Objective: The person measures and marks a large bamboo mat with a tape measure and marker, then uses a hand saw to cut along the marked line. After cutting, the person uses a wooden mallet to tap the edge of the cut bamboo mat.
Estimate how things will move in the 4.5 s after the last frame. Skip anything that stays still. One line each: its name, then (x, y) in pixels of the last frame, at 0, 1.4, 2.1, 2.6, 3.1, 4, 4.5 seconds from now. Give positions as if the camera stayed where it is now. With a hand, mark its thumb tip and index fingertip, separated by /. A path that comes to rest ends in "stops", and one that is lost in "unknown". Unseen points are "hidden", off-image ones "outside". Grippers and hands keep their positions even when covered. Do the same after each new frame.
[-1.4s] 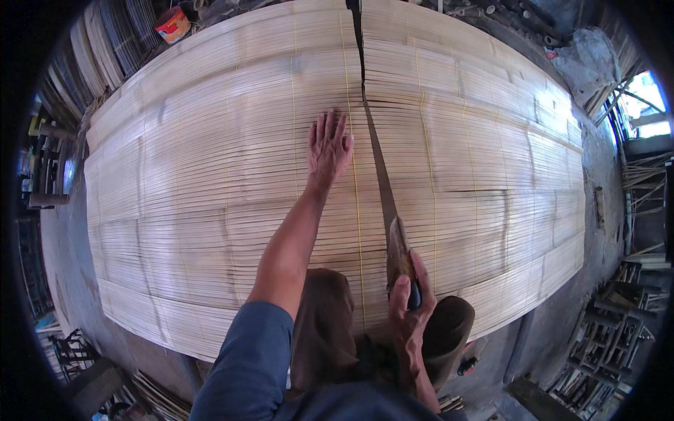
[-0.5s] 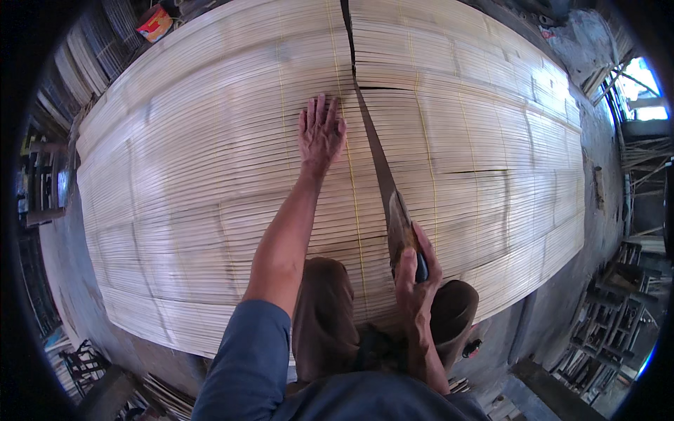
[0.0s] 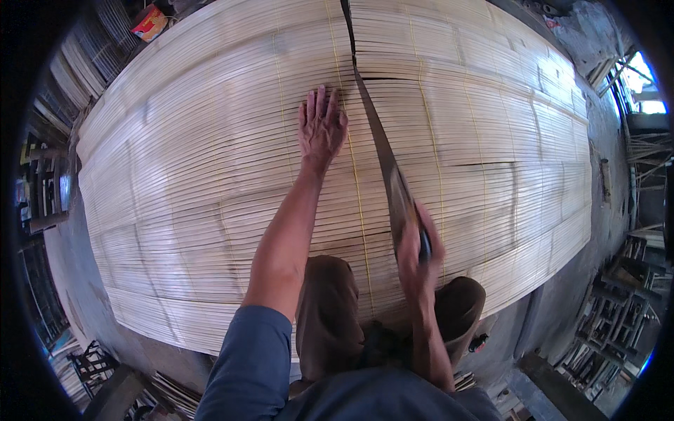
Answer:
hand saw with wooden handle: (391, 174) (375, 134) (382, 174) (373, 141) (374, 130) (369, 141) (392, 210)
right hand: (406, 219)/(410, 199) (394, 186)/(395, 169) (400, 217)/(405, 196) (394, 191)/(397, 175) (386, 181)/(393, 164) (385, 188)/(393, 166) (406, 262)/(412, 239)

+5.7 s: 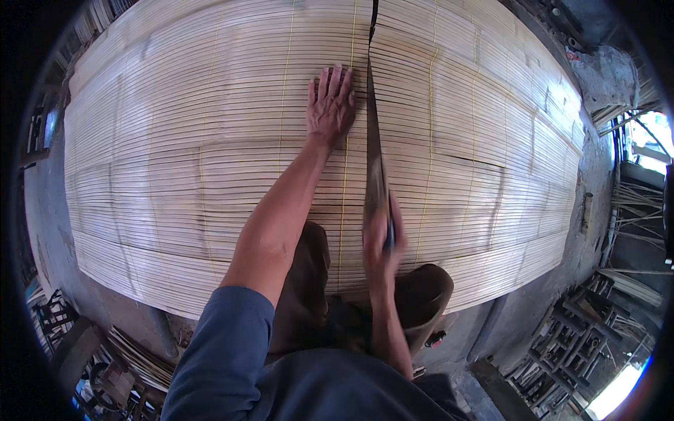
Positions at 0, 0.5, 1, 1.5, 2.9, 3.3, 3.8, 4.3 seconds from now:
hand saw with wooden handle: (375, 163) (373, 177) (377, 206) (373, 214) (375, 170) (380, 227) stops
right hand: (381, 219)/(389, 199) (380, 233)/(391, 210) (381, 269)/(393, 245) (373, 275)/(387, 247) (383, 218)/(392, 198) (383, 296)/(398, 269) (387, 291)/(398, 267) (383, 303)/(398, 277)

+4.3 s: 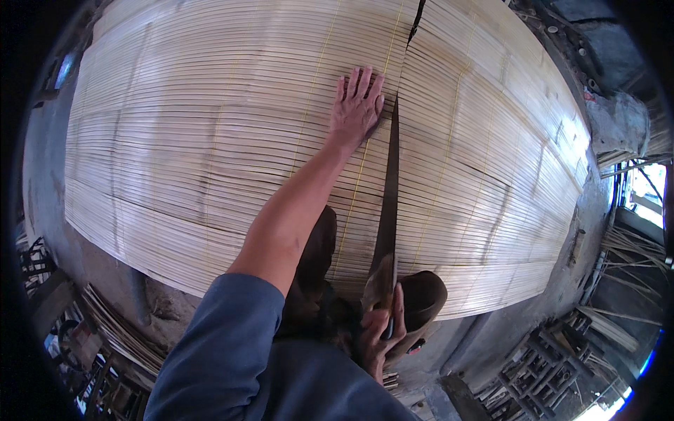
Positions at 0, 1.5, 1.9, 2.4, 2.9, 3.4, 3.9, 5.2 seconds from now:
hand saw with wooden handle: (386, 229) (383, 235) (388, 194) (382, 197) (382, 197) (379, 209) (386, 172) (391, 175)
left hand: (379, 98)/(378, 75) (374, 107)/(375, 82) (373, 106)/(374, 81) (371, 103)/(372, 78) (370, 103)/(371, 80) (369, 103)/(371, 81) (374, 104)/(376, 81) (375, 139)/(377, 113)
right hand: (381, 302)/(398, 278) (383, 302)/(398, 279) (392, 248)/(405, 228) (383, 248)/(393, 228) (382, 251)/(395, 230) (379, 264)/(390, 244) (384, 211)/(395, 194) (391, 215)/(402, 198)

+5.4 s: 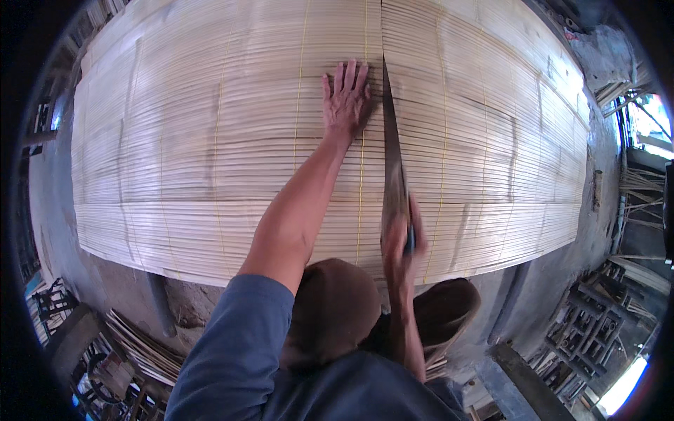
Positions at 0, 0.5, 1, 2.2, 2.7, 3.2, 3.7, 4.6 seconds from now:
hand saw with wooden handle: (394, 165) (390, 166) (390, 156) (387, 125) (391, 130) (394, 136) (396, 141) (391, 197)
left hand: (369, 87)/(365, 63) (362, 84)/(360, 62) (363, 81)/(360, 59) (368, 103)/(361, 79) (370, 100)/(364, 77) stops
right hand: (401, 219)/(408, 200) (398, 218)/(406, 197) (399, 214)/(405, 196) (391, 158)/(401, 141) (394, 163)/(401, 150) (402, 175)/(409, 160) (401, 181)/(406, 165) (398, 243)/(405, 224)

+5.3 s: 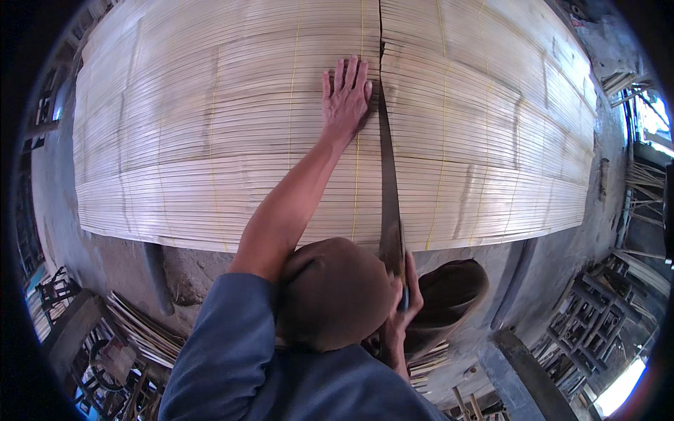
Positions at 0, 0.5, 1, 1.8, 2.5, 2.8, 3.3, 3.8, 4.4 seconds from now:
hand saw with wooden handle: (391, 208) (392, 217) (393, 229) (398, 162) (398, 145) (392, 147) (398, 161) (392, 176) (388, 228)
left hand: (369, 83)/(366, 60) (372, 84)/(367, 61) (378, 84)/(372, 60) (383, 86)/(378, 65) (372, 111)/(367, 86) (370, 128)/(367, 100) (377, 128)/(375, 101) (369, 130)/(369, 103) (368, 125)/(367, 98)
right hand: (397, 276)/(405, 252) (398, 281)/(410, 258) (393, 299)/(409, 274) (399, 220)/(408, 200) (394, 180)/(407, 161) (397, 183)/(406, 164) (405, 207)/(413, 186) (397, 228)/(405, 206) (393, 280)/(403, 258)

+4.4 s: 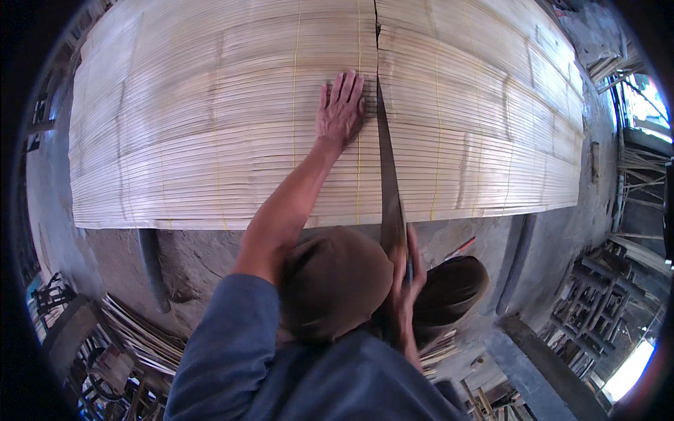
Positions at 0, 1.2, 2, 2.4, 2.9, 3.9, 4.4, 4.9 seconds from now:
hand saw with wooden handle: (391, 193) (391, 184) (388, 129) (390, 230) (392, 239) (390, 245) (386, 149) (388, 154)
right hand: (401, 245)/(408, 224) (399, 235)/(407, 216) (394, 157)/(402, 143) (399, 290)/(408, 265) (398, 293)/(406, 270) (395, 300)/(405, 277) (388, 186)/(398, 167) (380, 195)/(401, 169)

